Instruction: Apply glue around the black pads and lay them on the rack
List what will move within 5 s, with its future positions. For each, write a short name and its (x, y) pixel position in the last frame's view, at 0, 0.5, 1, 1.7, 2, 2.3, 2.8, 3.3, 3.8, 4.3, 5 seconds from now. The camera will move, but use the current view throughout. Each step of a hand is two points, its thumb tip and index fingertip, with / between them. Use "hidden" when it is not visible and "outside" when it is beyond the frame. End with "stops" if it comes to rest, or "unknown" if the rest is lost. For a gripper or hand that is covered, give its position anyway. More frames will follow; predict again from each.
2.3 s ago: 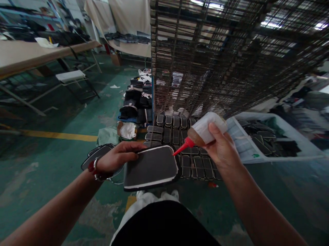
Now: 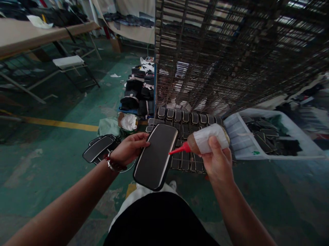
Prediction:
glue bottle with red nozzle: (205, 141) (198, 149) (199, 147) (207, 139) (208, 140) (201, 147) (207, 137) (245, 146) (179, 160) (183, 152) (182, 155)
black pad with white trim: (156, 156) (152, 151) (151, 142) (157, 140) (157, 139) (156, 138) (151, 139) (152, 138) (174, 138) (168, 139) (164, 142)
left hand: (151, 145)/(152, 139) (148, 140)/(147, 135) (142, 135)/(141, 130) (144, 141)/(144, 135) (144, 140)/(143, 135) (143, 141)/(142, 136) (143, 143)/(139, 140) (149, 146)/(146, 145) (173, 147)/(179, 147) (167, 160)/(166, 154) (158, 147)/(163, 133)
right hand: (211, 136)/(209, 134) (200, 150)/(202, 138) (203, 148)/(205, 137) (213, 138)/(215, 129) (213, 139)/(217, 130) (207, 147)/(211, 136) (218, 133)/(208, 132) (264, 147)/(245, 139) (189, 156)/(184, 152) (193, 148)/(187, 145) (190, 145)/(183, 142)

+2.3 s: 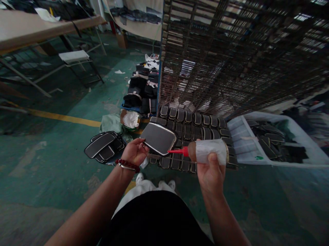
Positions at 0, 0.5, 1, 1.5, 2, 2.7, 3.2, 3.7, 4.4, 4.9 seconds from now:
glue bottle with red nozzle: (205, 152) (211, 141) (253, 154) (181, 163) (186, 156) (185, 158) (233, 134) (225, 139) (222, 141) (217, 141)
black pad with white trim: (158, 139) (153, 139) (153, 138) (177, 139) (170, 140) (166, 144) (162, 156) stops
left hand: (145, 141)/(144, 136) (145, 143)/(141, 140) (150, 147)/(147, 145) (176, 149)/(181, 150) (169, 162)/(167, 155) (160, 149)/(166, 135) (149, 161)/(162, 146) (148, 162)/(160, 152) (152, 160)/(160, 152) (155, 156)/(163, 147)
right hand: (212, 152)/(216, 141) (224, 138)/(213, 136) (274, 156)/(253, 146) (192, 160)/(187, 156) (197, 152)/(190, 149) (194, 149)/(187, 144) (244, 130)/(240, 127) (235, 133)/(231, 132) (233, 136)/(228, 134) (226, 137)/(223, 138)

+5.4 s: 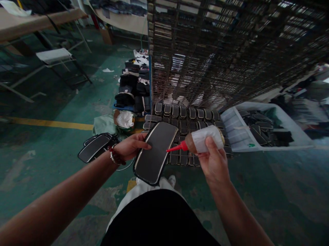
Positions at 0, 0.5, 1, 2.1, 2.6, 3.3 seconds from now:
glue bottle with red nozzle: (202, 141) (198, 151) (194, 158) (195, 150) (195, 129) (204, 132)
black pad with white trim: (156, 152) (153, 152) (151, 147) (150, 143) (159, 147) (168, 149)
left hand: (151, 149)/(158, 140) (151, 145)/(157, 139) (148, 141)/(152, 136) (144, 138)/(148, 134) (155, 151)/(160, 140) (163, 151)/(170, 139)
right hand: (208, 136)/(206, 135) (201, 154)/(205, 140) (196, 165)/(200, 145) (197, 153)/(202, 139) (202, 123)/(201, 123) (208, 131)/(212, 125)

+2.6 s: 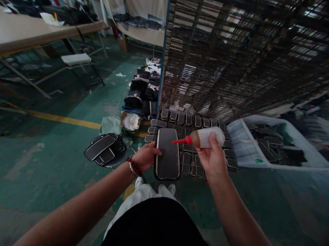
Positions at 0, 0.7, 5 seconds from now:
glue bottle with red nozzle: (205, 138) (214, 142) (229, 181)
black pad with white trim: (168, 153) (176, 155) hidden
left hand: (163, 156)/(168, 145) (171, 157)/(178, 145) unknown
right hand: (212, 133)/(211, 133) (219, 142)/(222, 136) (236, 184)/(228, 176)

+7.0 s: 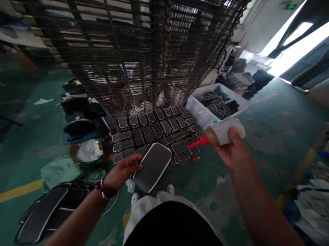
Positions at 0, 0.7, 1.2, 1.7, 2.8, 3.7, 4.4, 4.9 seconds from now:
glue bottle with red nozzle: (222, 133) (199, 126) (185, 125) (186, 127) (190, 129) (179, 145) (172, 153) (178, 145)
black pad with white trim: (152, 167) (152, 177) (137, 170) (136, 161) (135, 166) (128, 175) (122, 167) (123, 160)
left hand: (146, 166)/(146, 162) (143, 169)/(149, 163) (131, 164)/(138, 157) (129, 157)/(135, 151) (131, 159)/(132, 155) (128, 157)/(126, 155) (118, 153)/(117, 149) (110, 157)/(109, 150)
right hand: (231, 126)/(227, 125) (205, 119)/(200, 120) (188, 118)/(186, 121) (189, 121)/(188, 123) (195, 122)/(193, 123) (182, 139)/(181, 140) (173, 151)/(174, 143) (181, 140)/(182, 133)

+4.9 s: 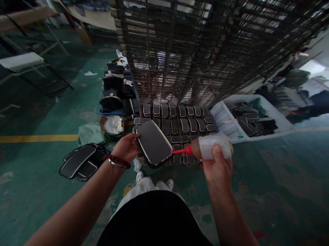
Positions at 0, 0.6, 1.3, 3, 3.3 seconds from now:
glue bottle with red nozzle: (209, 148) (207, 150) (205, 149) (178, 157) (207, 144)
black pad with white trim: (154, 143) (156, 141) (154, 141) (162, 147) (162, 147)
left hand: (140, 137)/(142, 131) (142, 141)/(140, 137) (142, 143)/(140, 138) (162, 141)/(165, 130) (157, 149)/(161, 143)
right hand: (216, 145)/(216, 137) (213, 150)/(216, 141) (210, 148)/(212, 141) (183, 149)/(177, 147) (216, 138)/(208, 136)

